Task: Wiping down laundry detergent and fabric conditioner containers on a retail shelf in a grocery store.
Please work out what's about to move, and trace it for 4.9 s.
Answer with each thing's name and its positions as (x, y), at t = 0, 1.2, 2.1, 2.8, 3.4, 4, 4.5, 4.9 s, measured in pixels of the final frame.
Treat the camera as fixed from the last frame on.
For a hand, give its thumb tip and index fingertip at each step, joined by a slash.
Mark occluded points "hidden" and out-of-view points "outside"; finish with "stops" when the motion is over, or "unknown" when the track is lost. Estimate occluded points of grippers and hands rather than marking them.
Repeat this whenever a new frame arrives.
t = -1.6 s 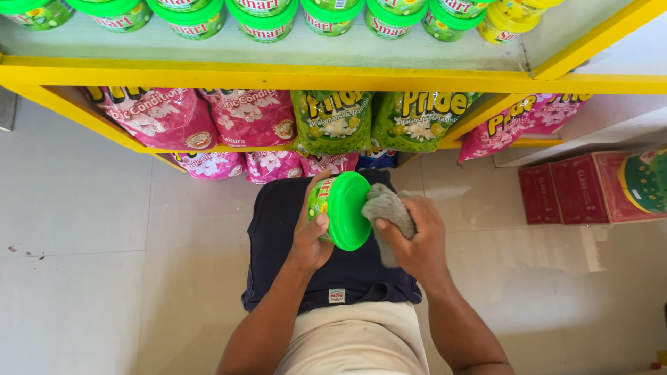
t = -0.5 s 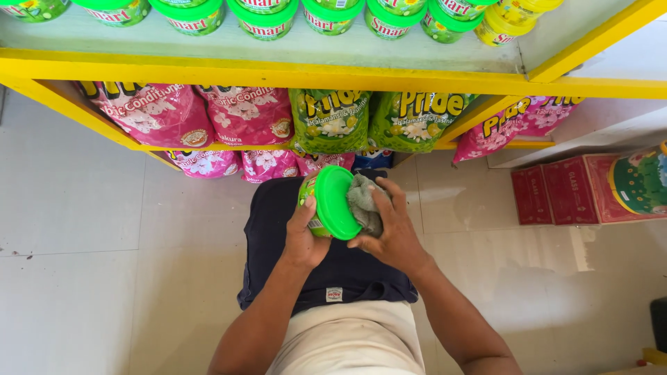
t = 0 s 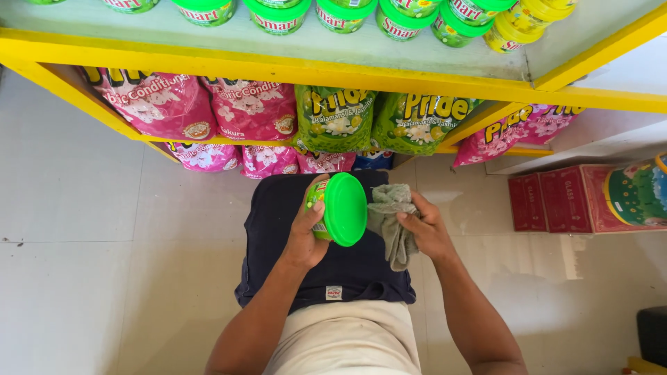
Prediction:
green Smart tub with lid: (337, 209) (357, 264) (346, 263) (331, 262) (329, 265) (330, 229) (330, 227) (334, 235)
gray cleaning cloth: (392, 221) (380, 205) (367, 211) (375, 230) (377, 243) (364, 218) (339, 244) (368, 212)
left hand: (320, 201)/(325, 172) (319, 265)/(366, 222) (311, 252)/(361, 219) (292, 248)/(346, 225) (288, 259)/(325, 245) (309, 226)/(324, 189) (313, 224)/(327, 188) (313, 228)/(332, 192)
right hand: (398, 214)/(394, 191) (394, 212)/(392, 180) (373, 235)/(373, 199) (390, 213)/(378, 203) (378, 224)/(366, 216) (369, 225)/(376, 201) (337, 256)/(342, 235) (363, 217)/(372, 205)

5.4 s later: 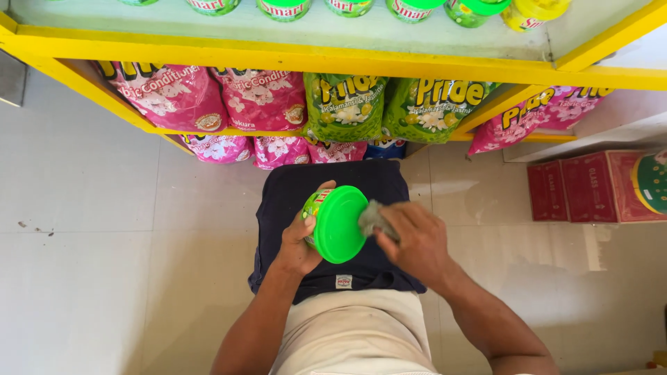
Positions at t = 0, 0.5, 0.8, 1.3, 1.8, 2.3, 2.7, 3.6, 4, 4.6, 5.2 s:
green Smart tub with lid: (336, 223) (336, 223) (345, 228) (354, 249) (358, 252) (352, 244) (339, 228) (356, 253) (365, 262) stops
gray cleaning cloth: (375, 220) (370, 235) (350, 234) (364, 220) (382, 215) (378, 202) (392, 212) (401, 214) (390, 224) (407, 227) (385, 229)
left hand: (313, 219)/(333, 179) (315, 221)/(335, 179) (324, 223)/(345, 185) (332, 246)/(359, 211) (332, 248)/(366, 217) (328, 241)/(359, 205) (316, 235)/(337, 182) (328, 248)/(366, 207) (348, 254)/(377, 223) (353, 250)/(378, 218) (353, 252)/(376, 227)
right hand: (372, 226)/(378, 214) (369, 241)/(375, 226) (349, 246)/(355, 226) (365, 229)/(360, 213) (385, 221)/(377, 207) (381, 212)/(376, 193) (381, 213)/(380, 203) (395, 225)/(398, 208) (391, 230)/(392, 215) (403, 241)/(407, 224) (388, 235)/(388, 221)

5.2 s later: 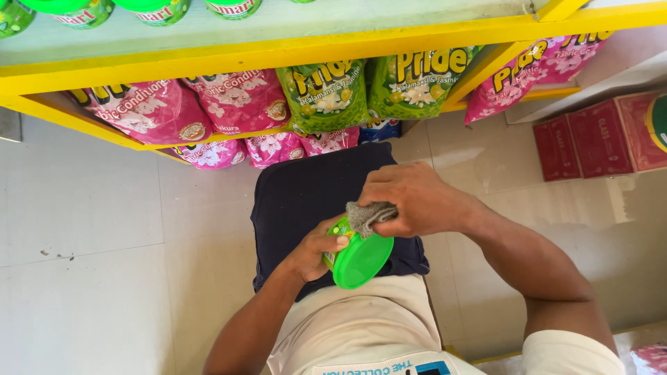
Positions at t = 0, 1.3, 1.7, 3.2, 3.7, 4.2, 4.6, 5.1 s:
green Smart tub with lid: (360, 251) (313, 184) (320, 189) hidden hidden (320, 219) (335, 225) (339, 223)
gray cleaning cloth: (368, 217) (371, 278) (357, 232) (382, 204) (394, 187) (345, 253) (345, 209) (370, 212)
left hand: (342, 243)/(365, 215) (321, 207)/(294, 160) (298, 183)/(301, 162) unknown
right hand: (372, 223)/(370, 208) (366, 245)/(352, 237) (353, 238)/(360, 223) (378, 198)/(374, 191) (392, 195)/(400, 177) (351, 257)/(349, 232) (338, 218)/(345, 203) (364, 217)/(372, 204)

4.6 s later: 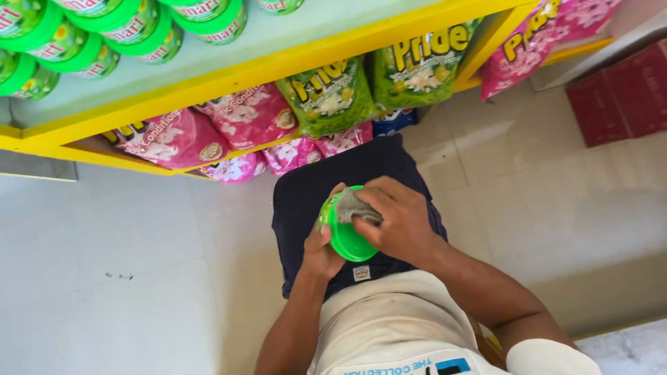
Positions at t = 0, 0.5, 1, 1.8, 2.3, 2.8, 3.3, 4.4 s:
green Smart tub with lid: (349, 224) (352, 221) (346, 232) (352, 244) (320, 195) (329, 199) (343, 219) (357, 221)
gray cleaning cloth: (355, 207) (383, 207) (390, 263) (378, 201) (369, 219) (332, 225) (364, 184) (396, 203)
left hand: (324, 229)/(340, 185) (328, 228)/(340, 182) (314, 243)/(340, 189) (320, 256)/(348, 198) (289, 212)/(296, 181) (335, 223)/(307, 186) (337, 246)/(320, 188) (316, 249)/(323, 197)
right hand: (349, 217)/(354, 201) (377, 212)/(384, 198) (395, 271)/(387, 254) (381, 208)/(374, 200) (358, 223)/(379, 226) (327, 224)/(334, 223) (349, 173)/(354, 171) (379, 222)/(380, 186)

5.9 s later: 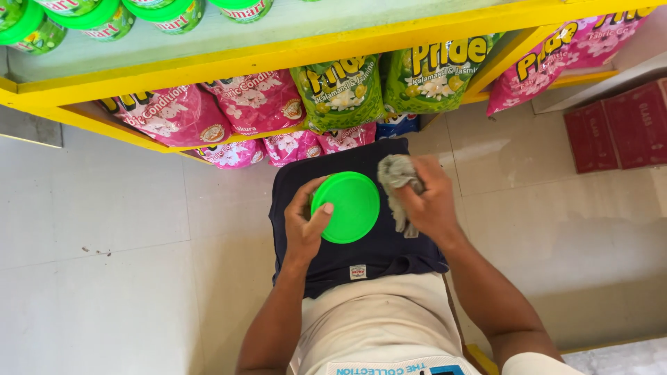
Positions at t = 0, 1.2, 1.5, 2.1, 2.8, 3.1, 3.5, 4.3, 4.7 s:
green Smart tub with lid: (345, 207) (343, 221) (342, 225) (344, 215) (330, 194) (353, 225) (348, 217) (341, 202) (334, 192)
gray cleaning cloth: (399, 185) (355, 238) (373, 206) (387, 198) (370, 209) (382, 207) (388, 197) (350, 258) (358, 224)
left hand: (337, 205)/(330, 177) (365, 268)/(342, 192) (352, 241)/(316, 177) (324, 248)/(315, 190) (314, 206)/(299, 175) (349, 261)/(335, 205) (348, 235)/(335, 197) (326, 212)/(318, 173) (338, 213)/(303, 168)
right hand: (390, 179)/(390, 163) (363, 256)/(339, 217) (361, 236)/(352, 193) (366, 220)/(366, 187) (356, 210)/(355, 188) (369, 237)/(371, 205) (364, 221)/(370, 186) (341, 246)/(353, 227) (332, 246)/(365, 190)

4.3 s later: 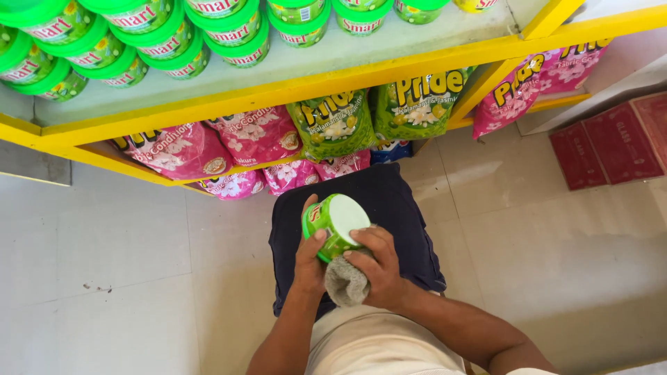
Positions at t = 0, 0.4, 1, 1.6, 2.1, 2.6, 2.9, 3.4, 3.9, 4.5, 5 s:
green Smart tub with lid: (336, 226) (329, 218) (319, 230) (329, 236) (324, 236) (323, 240) (328, 238) (330, 242) (330, 247) (318, 236) (319, 241)
gray cleaning cloth: (346, 281) (351, 247) (371, 243) (355, 219) (358, 224) (356, 251) (340, 257) (338, 258) (335, 270) (356, 265) (356, 238)
left hand: (322, 237)/(313, 200) (333, 237)/(299, 195) (292, 242)/(296, 197) (314, 242)/(309, 196) (307, 243)/(308, 198) (301, 242)/(307, 197) (310, 241)/(317, 200) (311, 246)/(321, 205) (311, 252)/(326, 209) (296, 244)/(299, 199) (306, 250)/(301, 201)
right hand: (338, 269)/(347, 250) (328, 269)/(356, 214) (355, 214)/(361, 193) (344, 218)/(347, 197) (359, 235)/(354, 216) (359, 258)/(350, 238) (341, 268)/(332, 252) (336, 276)/(332, 254) (331, 272)/(321, 255) (343, 273)/(351, 249) (346, 242)/(351, 225)

